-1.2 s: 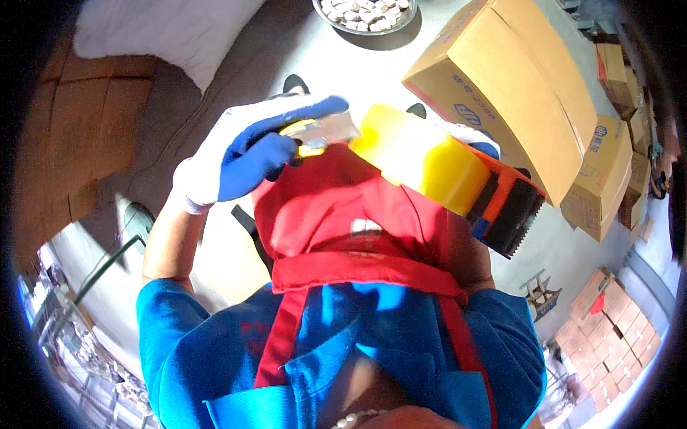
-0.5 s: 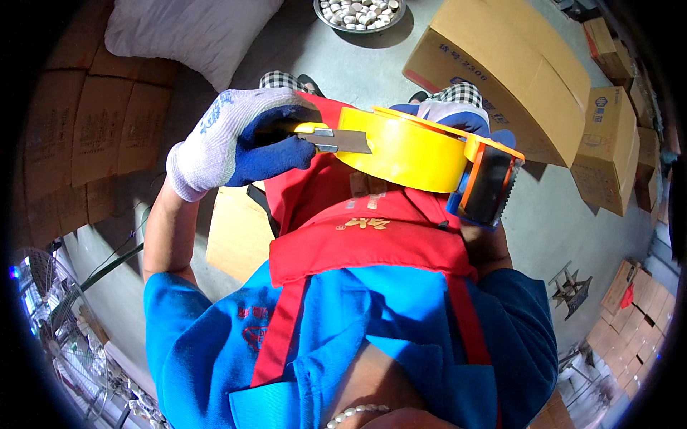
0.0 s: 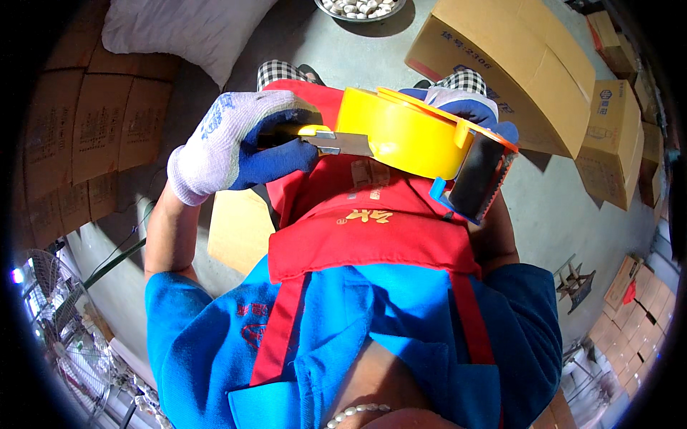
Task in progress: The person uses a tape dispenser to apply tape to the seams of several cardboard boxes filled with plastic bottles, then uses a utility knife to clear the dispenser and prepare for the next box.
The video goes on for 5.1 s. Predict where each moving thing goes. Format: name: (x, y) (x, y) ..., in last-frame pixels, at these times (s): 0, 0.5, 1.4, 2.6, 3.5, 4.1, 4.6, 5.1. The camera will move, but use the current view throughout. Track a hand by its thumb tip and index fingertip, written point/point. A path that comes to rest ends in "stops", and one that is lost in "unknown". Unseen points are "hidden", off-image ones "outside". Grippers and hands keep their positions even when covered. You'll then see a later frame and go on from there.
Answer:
orange tape dispenser with yellow tape roll: (427, 146) (399, 153) (417, 171) (399, 171) (404, 155) (398, 170) (423, 189) (408, 189)
yellow utility knife: (318, 138) (343, 170) (319, 169) (299, 168) (344, 168) (318, 157) (336, 170) (314, 170)
left hand: (308, 154)/(311, 123) (325, 180)/(333, 150) (308, 187)/(311, 156) (331, 185)/(325, 151) (357, 180)/(353, 141) (347, 164)/(347, 156) (351, 195)/(371, 149) (328, 169)/(335, 131)
right hand: (455, 132)/(423, 117) (435, 133)/(413, 121) (430, 165)/(416, 136) (428, 175)/(416, 141) (414, 189)/(426, 142) (413, 189)/(422, 155) (425, 188)/(419, 166) (423, 202)/(419, 173)

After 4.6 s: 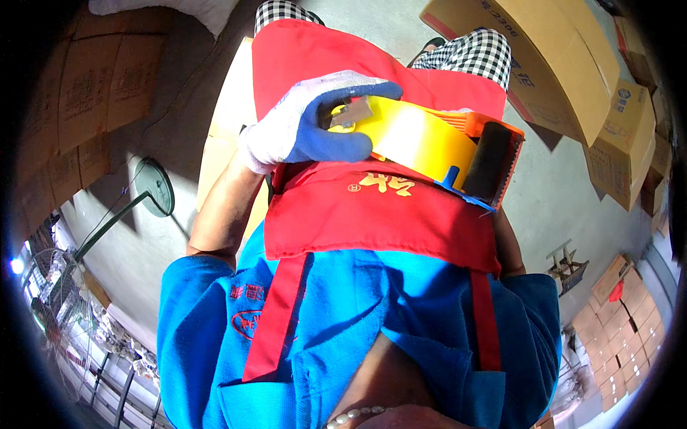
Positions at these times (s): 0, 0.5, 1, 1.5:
orange tape dispenser with yellow tape roll: (440, 148) (428, 146) (405, 133) (402, 121)
yellow utility knife: (346, 115) (317, 114) hidden hidden
left hand: (362, 146)/(390, 94) (335, 113)/(346, 71) (257, 107)/(236, 90) (351, 125)/(342, 97)
right hand: (442, 147)/(438, 122) (444, 163)/(443, 129) (435, 163)/(433, 128) (437, 162)/(437, 129)

